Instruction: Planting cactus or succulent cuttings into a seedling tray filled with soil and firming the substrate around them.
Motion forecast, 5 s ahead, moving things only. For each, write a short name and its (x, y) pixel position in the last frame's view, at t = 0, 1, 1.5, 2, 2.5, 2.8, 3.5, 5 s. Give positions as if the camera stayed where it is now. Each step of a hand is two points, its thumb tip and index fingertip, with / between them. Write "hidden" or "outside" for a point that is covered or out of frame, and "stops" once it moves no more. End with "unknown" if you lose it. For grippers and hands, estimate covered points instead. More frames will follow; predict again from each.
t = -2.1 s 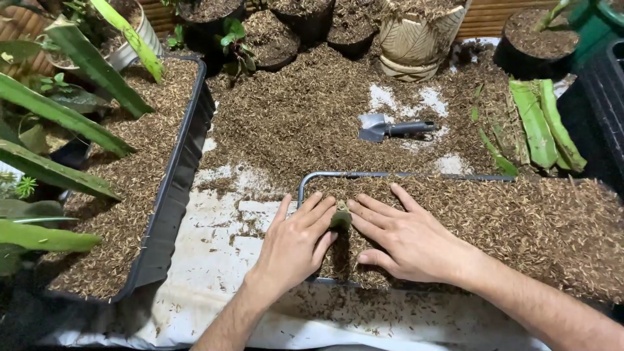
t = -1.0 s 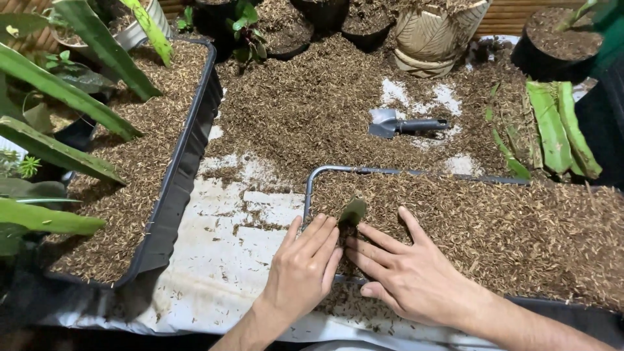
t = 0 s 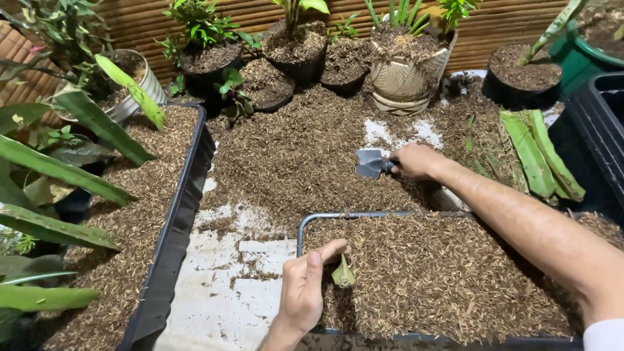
small grey garden trowel: (382, 165) (408, 224) (409, 159) (388, 170) (372, 176) stops
left hand: (319, 256)/(341, 240) (292, 255)/(311, 219) (303, 264)/(332, 225) (318, 275)/(349, 244) (309, 288)/(333, 244) (335, 299)/(328, 245) (340, 288)/(327, 238) (344, 330)/(336, 294)
right hand: (399, 169)/(397, 172) (443, 228)/(422, 216) (433, 167)/(435, 171) (405, 172)/(403, 175) (376, 183)/(355, 178) (357, 306)/(342, 252) (345, 295)/(331, 245) outside/(342, 303)

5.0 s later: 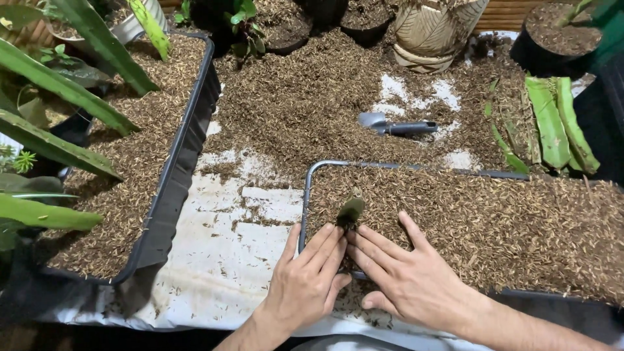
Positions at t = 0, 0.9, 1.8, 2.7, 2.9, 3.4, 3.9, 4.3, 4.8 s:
rectangular soil-filled seedling tray: (468, 230) (468, 230) (456, 230) (444, 229) stops
left hand: (350, 274)/(345, 239) (338, 262)/(336, 231) (421, 267)/(387, 214) (395, 277)/(369, 224) (394, 277)/(367, 221) (389, 268)/(364, 223) (392, 271)/(365, 219) (387, 264)/(363, 223) (391, 270)/(348, 238)
right hand: (358, 303)/(351, 248) (366, 299)/(349, 254) (439, 172)/(450, 188) (389, 259)/(378, 226) (380, 256)/(383, 230) (396, 255)/(383, 225) (378, 252)/(388, 233) (381, 257)/(382, 232) (380, 253)/(397, 237)

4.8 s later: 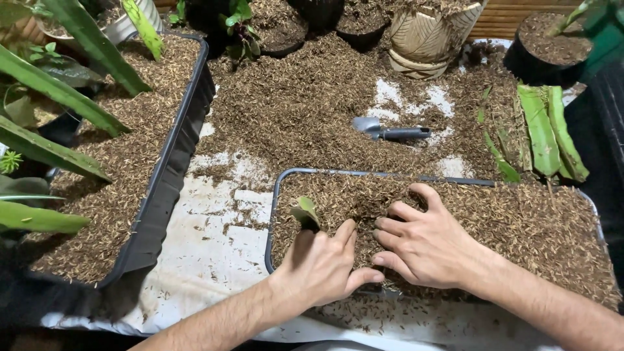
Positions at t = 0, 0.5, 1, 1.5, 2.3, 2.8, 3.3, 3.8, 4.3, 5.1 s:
green cactus cutting with thin aerial roots: (564, 135) (564, 135) (564, 135) (564, 135) (564, 135) (564, 135) (564, 135) (564, 135) (564, 135) (542, 114)
left hand: (384, 276)/(342, 243) (386, 279)/(343, 246) (389, 279)/(350, 248) (388, 281)/(339, 255) (391, 285)/(341, 257) (393, 285)/(344, 261) (391, 277)/(357, 240) (472, 210)/(469, 176) (464, 187)/(451, 169) (528, 152)/(507, 160)
right hand: (373, 259)/(391, 243) (360, 257)/(387, 247) (360, 262)/(381, 244) (365, 260)/(390, 249) (365, 261)/(396, 249) (360, 261)/(389, 247) (375, 257)/(384, 245) (496, 156)/(490, 137) (541, 110)/(543, 119) (565, 116)/(563, 119)

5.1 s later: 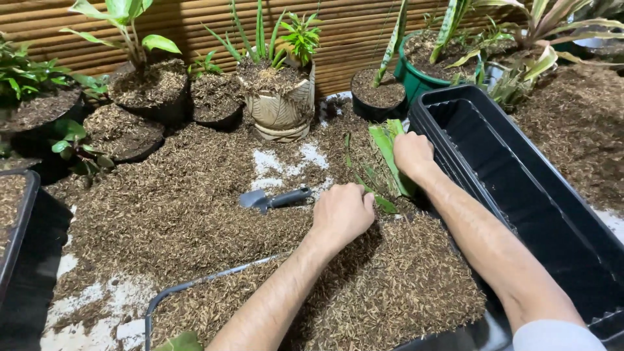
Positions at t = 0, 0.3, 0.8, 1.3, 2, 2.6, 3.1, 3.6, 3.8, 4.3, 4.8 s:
green cactus cutting with thin aerial roots: (389, 151) (384, 140) (300, 201) (248, 295) (255, 326) (261, 342) (259, 348) (251, 350) (271, 335) (273, 333) (267, 338)
left hand: (374, 202)/(365, 209) (359, 195)/(353, 182) (315, 266)/(282, 202) outside/(252, 277) (247, 345)/(249, 276) outside/(235, 316) outside/(236, 321) outside/(231, 313) (249, 341)/(247, 305) (253, 340)/(252, 304) (252, 346)/(249, 308)
right hand: (404, 149)/(405, 151) (394, 142)/(398, 144) (308, 226)/(310, 222) (267, 340)/(277, 287) outside/(224, 330) outside/(246, 331) outside/(245, 336) outside/(234, 346) outside/(241, 295) (298, 328)/(285, 276) (267, 327)/(245, 290)

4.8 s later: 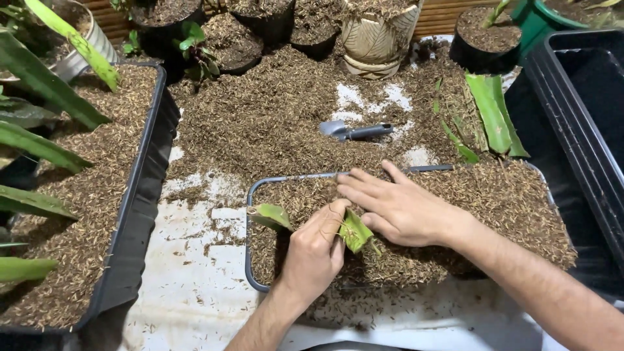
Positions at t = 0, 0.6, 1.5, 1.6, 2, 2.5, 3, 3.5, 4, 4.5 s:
green cactus cutting with thin aerial roots: (354, 230) (360, 217) (356, 210) (356, 211) (356, 213) (353, 220) (356, 226) (360, 228) (360, 222) (361, 229)
left hand: (335, 237)/(342, 201) (339, 226)/(346, 193) (341, 224)/(343, 190) (336, 227)/(343, 192) (337, 228)/(343, 192) (336, 233)/(341, 193) (338, 236)/(343, 197) (338, 235)/(343, 195) (346, 281)/(329, 245) (346, 267)/(327, 231)
right hand: (359, 217)/(339, 187) (388, 249)/(374, 233) (352, 312)/(342, 264) (343, 308)/(341, 262) (331, 306)/(347, 276) (360, 263)/(343, 209) (355, 248)/(335, 197) (373, 233)/(329, 193) (377, 217)/(331, 199) (382, 218)/(350, 177)

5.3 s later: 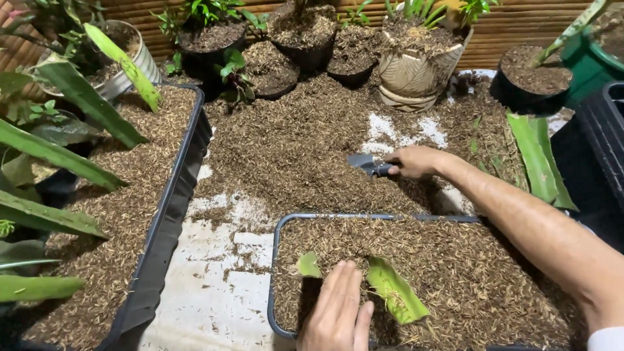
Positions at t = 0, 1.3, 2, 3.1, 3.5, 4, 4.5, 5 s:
small grey garden trowel: (378, 168) (408, 168) (402, 186) stops
left hand: (372, 305)/(358, 274) (365, 315)/(351, 283) (381, 307)/(356, 261) (381, 315)/(354, 271) (377, 317)/(357, 278) (375, 300)/(364, 264) (366, 284)/(366, 257) (367, 283)/(366, 256)
right hand: (396, 170)/(390, 174) (437, 177)/(428, 169) (416, 186)/(402, 171) (356, 266)/(326, 258) (362, 264)/(333, 249) (387, 269)/(355, 250) (424, 270)/(377, 252) (389, 293)/(375, 257)

